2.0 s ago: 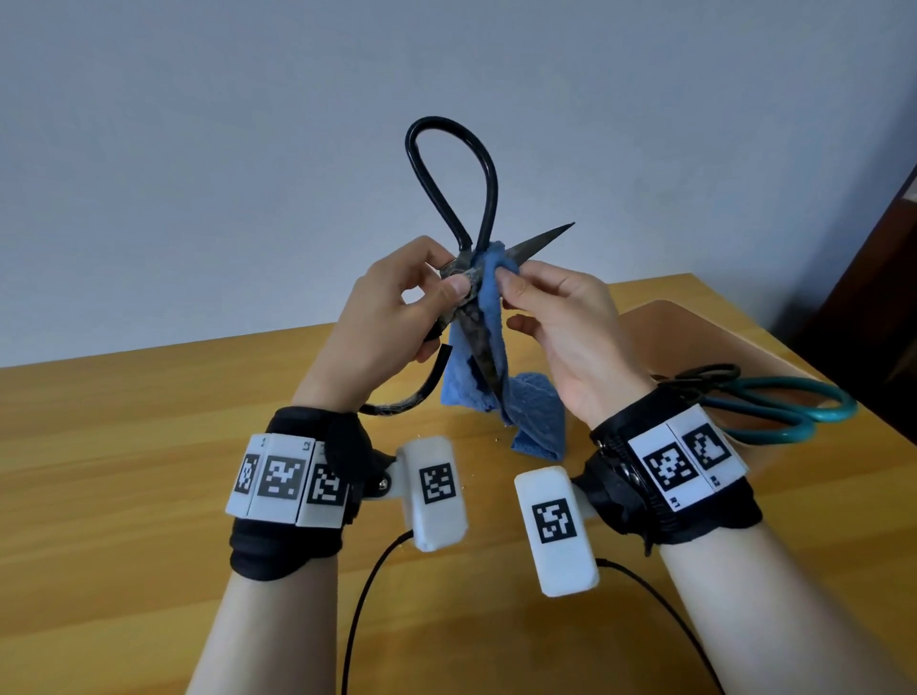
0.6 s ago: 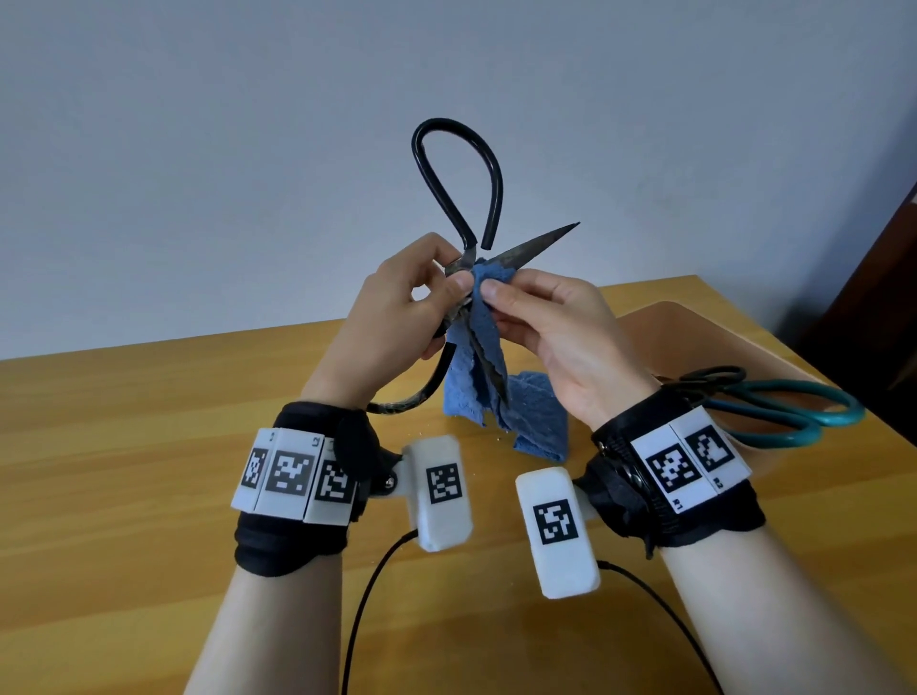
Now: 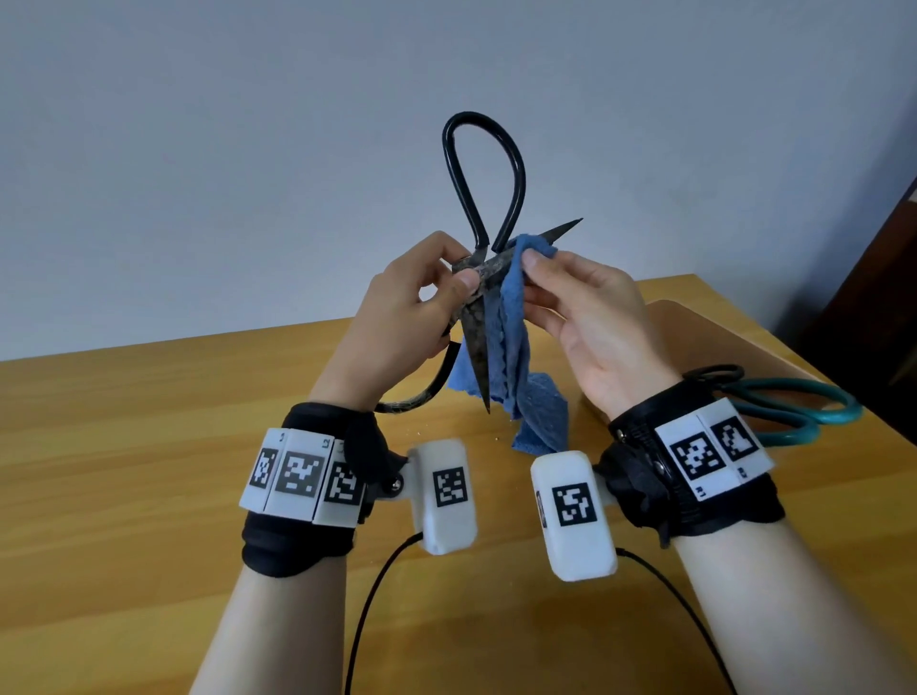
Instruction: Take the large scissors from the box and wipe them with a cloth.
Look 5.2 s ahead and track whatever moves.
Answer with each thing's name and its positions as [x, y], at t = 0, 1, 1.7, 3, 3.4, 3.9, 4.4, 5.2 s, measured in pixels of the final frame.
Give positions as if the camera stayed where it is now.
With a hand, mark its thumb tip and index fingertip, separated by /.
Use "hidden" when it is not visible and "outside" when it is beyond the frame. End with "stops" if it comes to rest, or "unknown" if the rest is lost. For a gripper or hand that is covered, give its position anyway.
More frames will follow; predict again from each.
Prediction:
large black-handled scissors: [480, 268] [476, 264] [469, 270] [464, 256] [470, 254] [474, 267] [444, 280] [433, 292]
blue cloth: [512, 347] [503, 350] [501, 351] [497, 343] [514, 329] [523, 327] [543, 340] [518, 339]
left hand: [470, 267]/[470, 280] [466, 264]/[461, 278] [464, 266]/[458, 278] [460, 259]/[448, 270] [465, 256]/[456, 259] [472, 269]/[465, 271] [448, 282]/[440, 279] [444, 240]/[383, 304]
right hand: [525, 266]/[515, 275] [514, 269]/[497, 269] [502, 270]/[486, 270] [495, 260]/[485, 264] [537, 229]/[528, 224] [564, 226]/[563, 230] [564, 228]/[565, 230] [519, 264]/[528, 248]

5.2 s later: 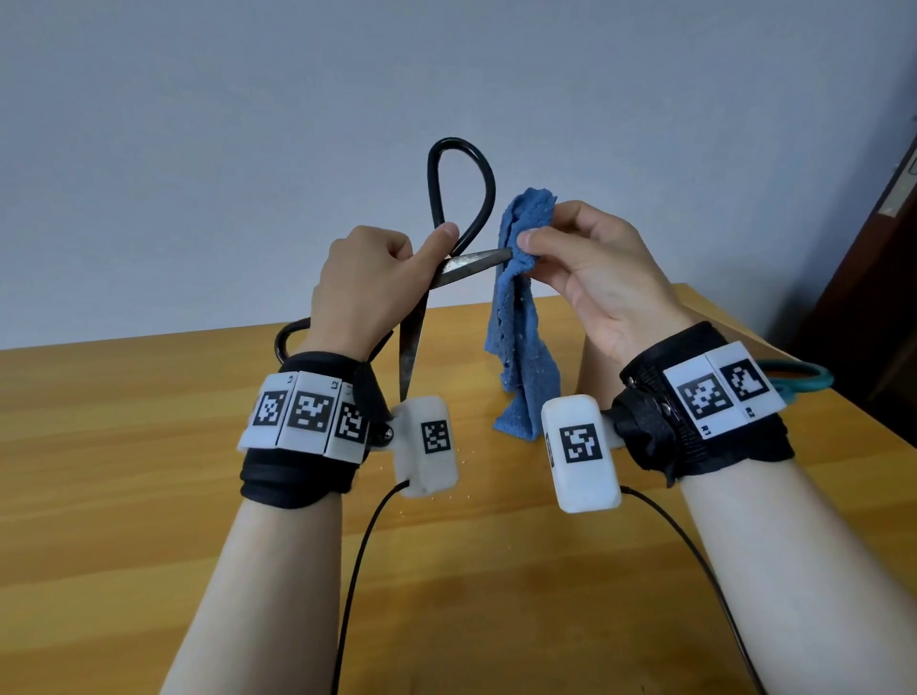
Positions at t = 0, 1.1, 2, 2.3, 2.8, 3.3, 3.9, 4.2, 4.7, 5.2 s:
large black-handled scissors: [441, 268] [434, 267] [461, 268] [446, 277] [453, 278] stops
blue cloth: [519, 315] [516, 309] [542, 314] [568, 311] [547, 347] [543, 357] stops
left hand: [453, 222]/[396, 277] [417, 220]/[392, 274] [464, 277]/[452, 257] [448, 286]/[444, 267] [453, 289]/[453, 266] [456, 293]/[457, 269] stops
right hand: [521, 246]/[529, 230] [516, 242]/[527, 223] [560, 231]/[549, 224] [597, 207]/[589, 201] [502, 262]/[492, 265] [478, 285]/[475, 281] [473, 289]/[474, 276] [481, 287]/[472, 281] [467, 290]/[482, 289] [475, 291]/[477, 286]

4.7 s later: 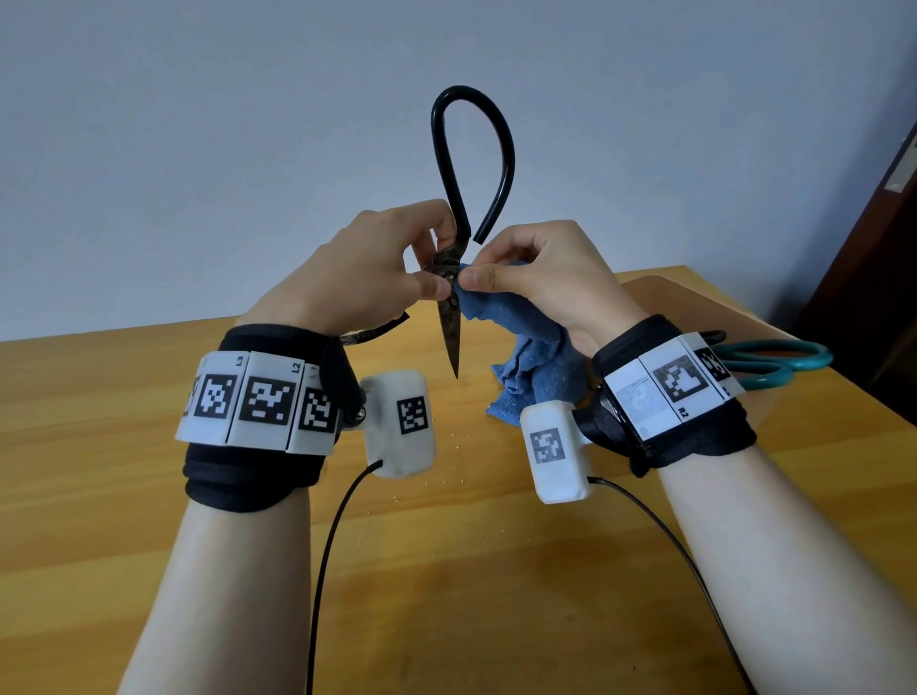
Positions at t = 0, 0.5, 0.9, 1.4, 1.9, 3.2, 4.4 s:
large black-handled scissors: [447, 267] [445, 266] [443, 266] [447, 265] [448, 271] [430, 277] [415, 283]
left hand: [448, 283]/[447, 256] [446, 282]/[442, 255] [444, 281]/[442, 256] [447, 283]/[447, 256] [448, 288]/[447, 262] [431, 285]/[428, 260] [421, 289]/[416, 269]
right hand: [457, 272]/[473, 271] [466, 272]/[468, 268] [462, 277]/[481, 236] [467, 262]/[479, 221] [468, 276]/[469, 232] [482, 281]/[476, 240] [475, 244]/[495, 228]

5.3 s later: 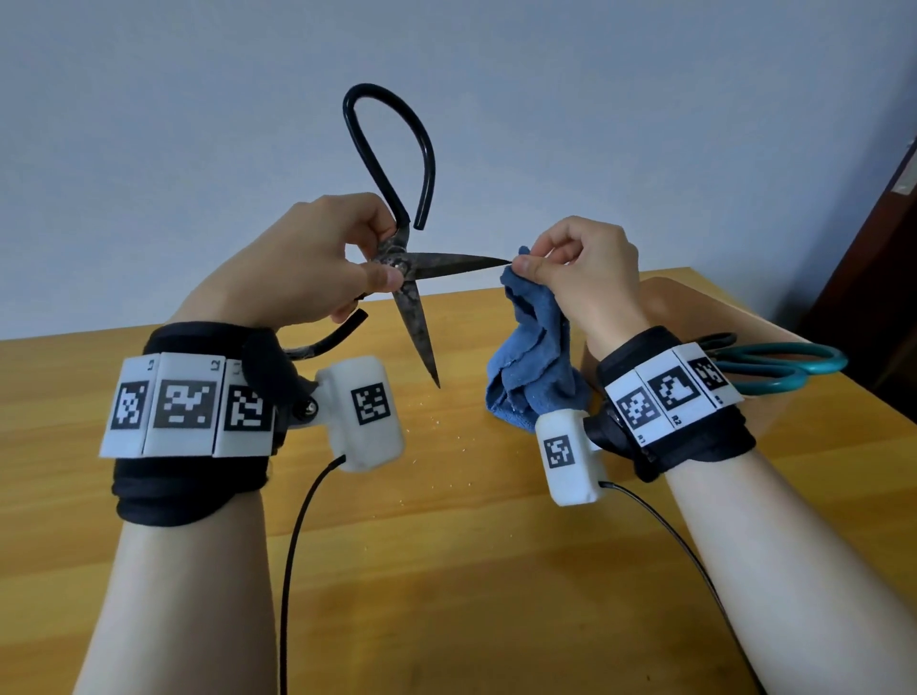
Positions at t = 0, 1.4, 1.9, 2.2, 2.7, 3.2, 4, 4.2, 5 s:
large black-handled scissors: [400, 264] [393, 188] [415, 222] [436, 236] [473, 240] [445, 244] [434, 273] stops
blue cloth: [533, 351] [496, 349] [501, 326] [485, 331] [505, 336] [526, 318] [525, 349] [527, 353] [527, 318]
left hand: [404, 268]/[391, 258] [395, 202]/[371, 192] [404, 246]/[388, 223] [407, 244]/[413, 228] [444, 233]/[456, 221] [414, 242]/[420, 227] [393, 256]/[424, 245] stops
right hand: [514, 259]/[531, 257] [497, 280]/[502, 261] [512, 224]/[502, 223] [481, 239]/[468, 236] [492, 231]/[500, 231] [544, 217]/[584, 219] [465, 283]/[502, 250] [472, 287]/[501, 252] [513, 227]/[541, 212]

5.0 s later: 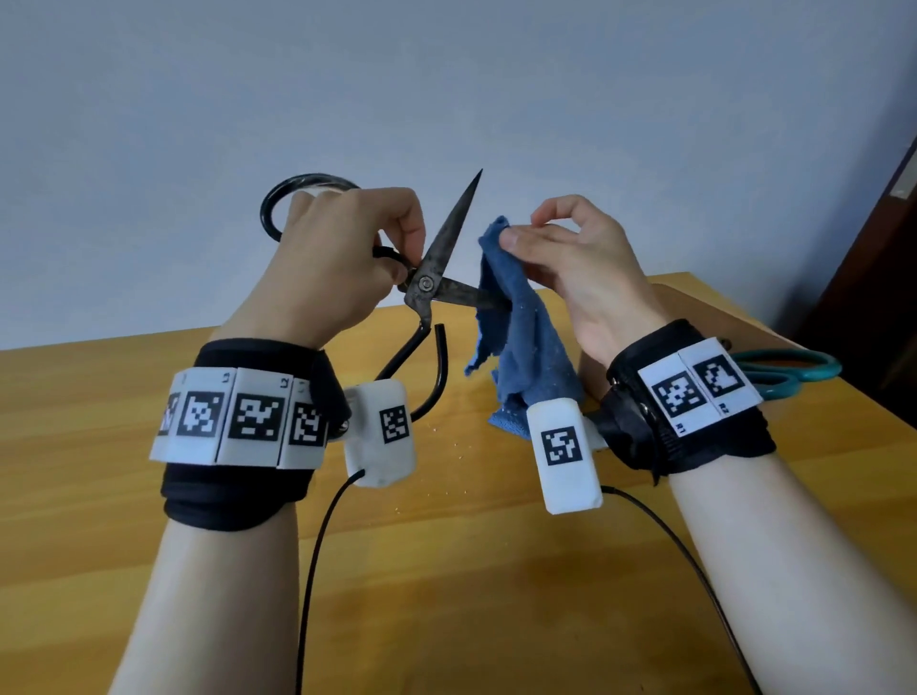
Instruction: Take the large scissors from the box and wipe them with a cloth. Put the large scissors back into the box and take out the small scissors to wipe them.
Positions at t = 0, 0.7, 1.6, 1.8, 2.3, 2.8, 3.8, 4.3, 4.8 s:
large black-handled scissors: [426, 285] [427, 300] [364, 240] [346, 210] [409, 112] hidden hidden hidden outside
blue cloth: [520, 327] [507, 350] [526, 321] [514, 354] [548, 403] stops
left hand: [387, 270]/[414, 256] [400, 277]/[433, 271] [337, 224]/[347, 205] [333, 206]/[340, 180] [415, 234]/[404, 198] [466, 253]/[454, 229] [510, 238]/[509, 310] [641, 277]/[627, 330] [859, 437]/[832, 318]
right hand: [506, 236]/[533, 222] [477, 264]/[507, 242] [541, 217]/[549, 202] [525, 267]/[528, 256] [563, 282]/[524, 296] [648, 229]/[631, 278] [630, 242]/[595, 297] [733, 224]/[675, 286] [814, 287]/[802, 324]

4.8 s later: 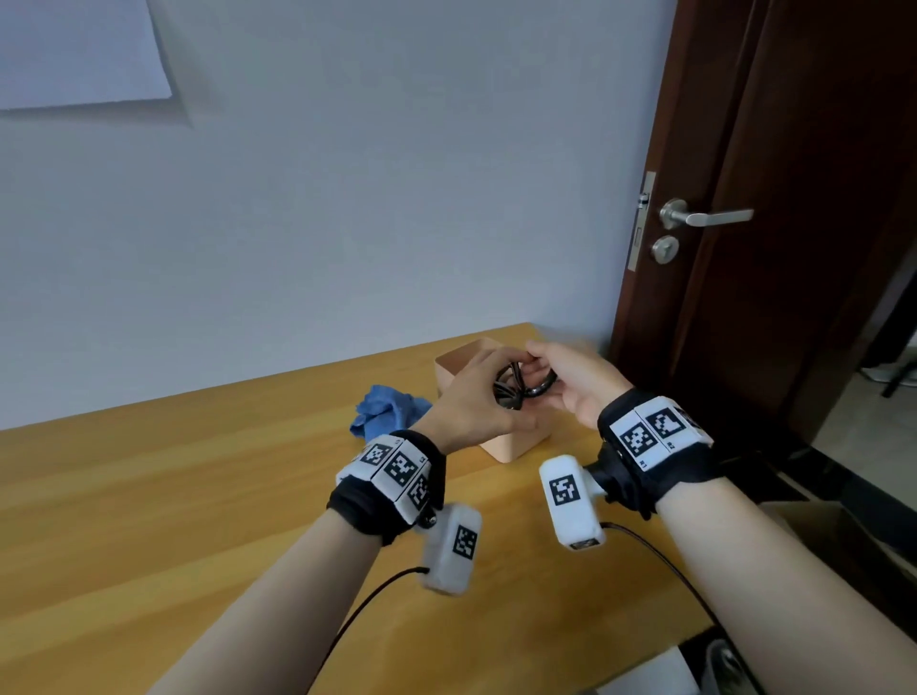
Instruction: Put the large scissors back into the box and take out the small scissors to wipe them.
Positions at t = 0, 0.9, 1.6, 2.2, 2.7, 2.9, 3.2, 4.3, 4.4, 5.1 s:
large black-handled scissors: [516, 384] [462, 327] [461, 324] [530, 385] [514, 393] stops
blue cloth: [387, 413] [387, 413] [387, 413] [387, 413] [387, 413] [387, 413] [387, 413] [385, 425] [386, 419] [360, 394]
small dark-handled scissors: hidden hidden [496, 371] [531, 295] [461, 320] [404, 343] [363, 366] [313, 365] [312, 362] [293, 367]
left hand: [537, 420]/[533, 360] [467, 343]/[480, 342] [469, 336]/[477, 342] [547, 394]/[524, 397] [447, 345]/[460, 347] [409, 349]/[414, 365] [370, 379]/[377, 388] [325, 364]/[323, 371] [324, 364]/[320, 373] [308, 371]/[299, 377]
right hand: [525, 344]/[520, 364] [470, 375]/[473, 383] [499, 352]/[495, 356] [559, 286]/[550, 296] [497, 318]/[487, 315] [441, 345]/[432, 352] [397, 373]/[389, 388] [371, 396]/[366, 390] [371, 378]/[368, 380] [349, 343]/[346, 337]

